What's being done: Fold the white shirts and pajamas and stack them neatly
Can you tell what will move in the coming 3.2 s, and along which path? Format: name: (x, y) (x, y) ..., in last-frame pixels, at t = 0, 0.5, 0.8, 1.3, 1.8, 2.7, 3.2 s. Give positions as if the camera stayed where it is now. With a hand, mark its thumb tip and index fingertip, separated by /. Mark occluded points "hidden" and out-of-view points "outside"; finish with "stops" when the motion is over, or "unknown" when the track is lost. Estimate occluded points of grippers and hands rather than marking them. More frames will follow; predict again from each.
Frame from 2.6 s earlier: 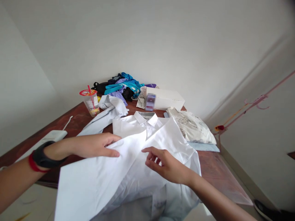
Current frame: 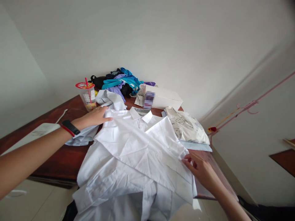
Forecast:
white collared long-sleeve shirt: (137, 165) (135, 168) (130, 166) (130, 164) (130, 168) (135, 170) (137, 172)
left hand: (113, 117)/(108, 109) (97, 143)/(97, 142) (93, 142)/(95, 141) (92, 147)/(97, 147) (80, 188)/(66, 204) (99, 211)/(104, 189) (101, 220)/(110, 197)
right hand: (183, 160)/(184, 162) (160, 146)/(159, 146) (112, 125)/(111, 122) (101, 121)/(104, 114) (102, 125)/(102, 123) (101, 123)/(106, 120) unknown

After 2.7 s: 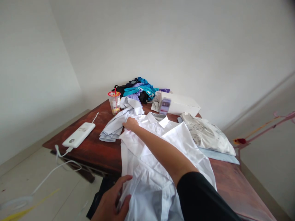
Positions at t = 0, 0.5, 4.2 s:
white collared long-sleeve shirt: (154, 169) (158, 169) (167, 161)
left hand: (129, 195)/(131, 179) (129, 204)/(135, 187) (153, 204)/(153, 204)

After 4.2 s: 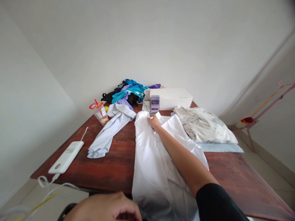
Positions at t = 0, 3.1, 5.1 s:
left hand: outside (133, 109)/(133, 109) (160, 153)/(164, 139)
right hand: (148, 119)/(149, 116) outside outside/(167, 220)

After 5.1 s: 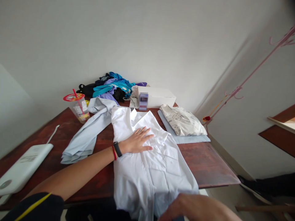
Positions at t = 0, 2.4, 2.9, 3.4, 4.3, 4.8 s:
white collared long-sleeve shirt: (147, 161) (138, 162) (138, 162) (138, 162) (138, 158) (138, 159)
left hand: (152, 150)/(154, 136) (135, 112)/(139, 115) (133, 109)/(135, 112) (139, 119)/(137, 112) (139, 128)/(141, 126) (147, 146)/(146, 143)
right hand: (172, 219)/(164, 211) outside unknown

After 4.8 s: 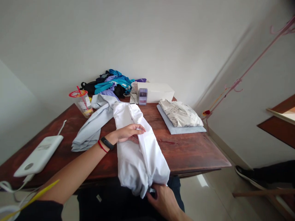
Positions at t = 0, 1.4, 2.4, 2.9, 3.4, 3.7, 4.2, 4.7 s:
white collared long-sleeve shirt: (138, 147) (139, 153) (133, 151) (132, 149) (132, 143) (132, 141) (132, 140) (130, 137)
left hand: (145, 134)/(145, 132) (136, 150)/(151, 151) (148, 161)/(155, 142) (144, 174)/(154, 152) (138, 173)/(150, 166) (139, 168)/(147, 165) (141, 168)/(146, 164) (147, 146)/(151, 138)
right hand: (149, 192)/(150, 190) (161, 207)/(165, 218) unknown

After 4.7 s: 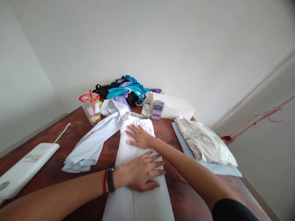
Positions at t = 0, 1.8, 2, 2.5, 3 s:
white collared long-sleeve shirt: (137, 163) (139, 187) (139, 187) outside (137, 220)
left hand: (161, 187)/(167, 172) (157, 210)/(173, 191) (157, 210)/(173, 193) (153, 210)/(168, 202) unknown
right hand: (127, 142)/(125, 131) outside outside outside (189, 218)/(164, 190)

